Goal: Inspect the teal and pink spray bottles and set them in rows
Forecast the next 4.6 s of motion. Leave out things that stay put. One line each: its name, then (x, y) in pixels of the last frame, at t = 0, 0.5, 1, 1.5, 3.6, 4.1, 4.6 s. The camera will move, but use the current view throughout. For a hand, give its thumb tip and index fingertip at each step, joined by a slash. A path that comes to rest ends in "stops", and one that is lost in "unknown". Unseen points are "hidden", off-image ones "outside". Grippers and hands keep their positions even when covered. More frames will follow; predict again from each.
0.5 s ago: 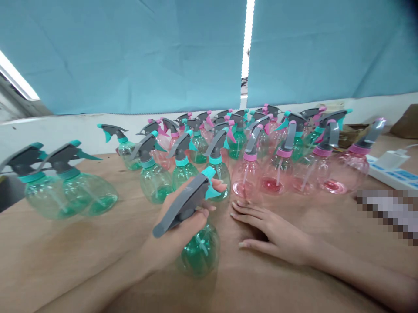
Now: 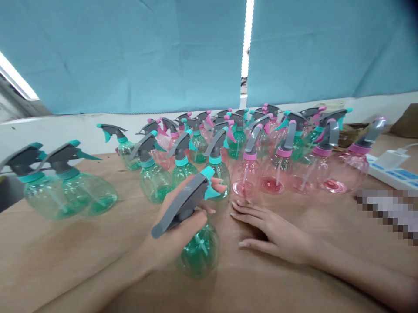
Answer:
teal spray bottle: (197, 231) (195, 232) (196, 230) (196, 232) hidden (117, 185) (114, 181)
left hand: (203, 211)/(214, 209) (200, 213)/(213, 207) (207, 208)/(211, 182) (210, 206)/(211, 188) unknown

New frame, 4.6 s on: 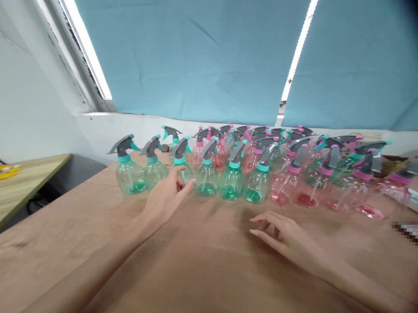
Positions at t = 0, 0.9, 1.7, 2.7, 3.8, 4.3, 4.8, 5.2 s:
teal spray bottle: (207, 171) (206, 179) (291, 229) (259, 221) (235, 224) (242, 219) stops
teal spray bottle: (175, 144) (175, 144) (175, 144) (177, 147) (196, 96) (233, 144) (231, 147) (229, 150)
left hand: (193, 178)/(186, 170) (212, 183)/(196, 174) (308, 240)/(275, 212) (181, 127)/(180, 121) (189, 29)/(181, 47) (232, 128)/(234, 129) unknown
right hand: (255, 231)/(252, 227) (274, 238)/(269, 234) (300, 263)/(284, 212) (262, 250)/(247, 205) (242, 258)/(228, 206) (251, 253)/(233, 203) (252, 255)/(234, 203) (251, 255)/(235, 199)

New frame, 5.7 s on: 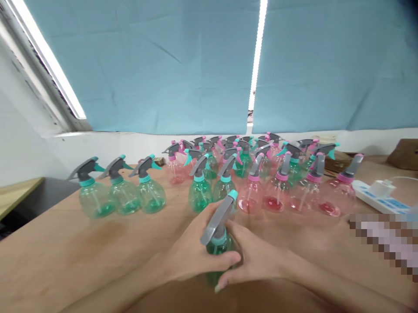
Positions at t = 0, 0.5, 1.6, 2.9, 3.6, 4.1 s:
teal spray bottle: (220, 245) (230, 247) (222, 231) hidden (223, 226) hidden
left hand: (234, 262)/(230, 205) (241, 228)/(245, 224) (230, 216)/(237, 207) unknown
right hand: (221, 301)/(206, 232) (262, 278)/(246, 234) (267, 264)/(252, 238) (267, 263)/(252, 240) (266, 263)/(253, 241) unknown

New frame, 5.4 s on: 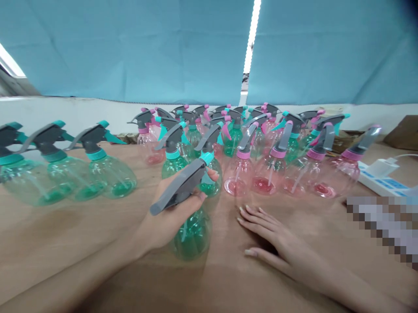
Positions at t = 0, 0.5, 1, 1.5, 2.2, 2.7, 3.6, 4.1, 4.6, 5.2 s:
left hand: (207, 193)/(218, 187) (207, 192)/(216, 177) (200, 198)/(207, 197) (208, 194)/(218, 171) (207, 199)/(219, 172) (206, 200)/(220, 187) (206, 200)/(221, 179) (217, 202)/(227, 173) (215, 199)/(224, 175) (208, 202)/(221, 182)

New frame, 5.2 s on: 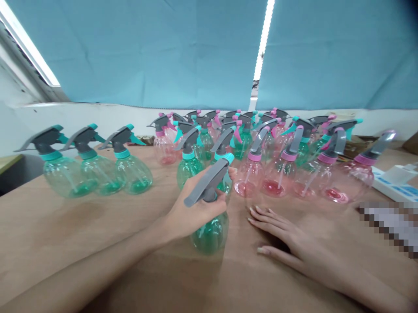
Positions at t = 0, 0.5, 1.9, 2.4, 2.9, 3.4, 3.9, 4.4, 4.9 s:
teal spray bottle: (210, 212) (208, 214) (209, 212) (208, 214) (184, 215) (145, 192) (155, 177) (161, 169) (157, 168)
teal spray bottle: (189, 164) (189, 164) (189, 164) (189, 164) (189, 164) (189, 164) (190, 170) (192, 168) (188, 175)
left hand: (224, 196)/(236, 178) (218, 200)/(228, 193) (229, 194)/(230, 171) (227, 213)/(222, 172) (189, 220)/(186, 199) (150, 192)/(146, 179) (159, 178)/(153, 162) (164, 171)/(157, 158) (155, 171)/(148, 149)
right hand: (261, 251)/(249, 220) (260, 250)/(250, 220) (259, 250)/(249, 220) (259, 250)/(249, 221) (251, 241)/(245, 225) (194, 205)/(195, 184) (179, 179)/(198, 155) (181, 173)/(195, 160) (177, 180)/(192, 170)

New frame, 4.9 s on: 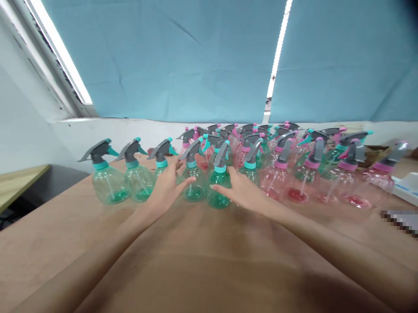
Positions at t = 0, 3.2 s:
right hand: (213, 185)/(223, 175) (297, 241)/(280, 215)

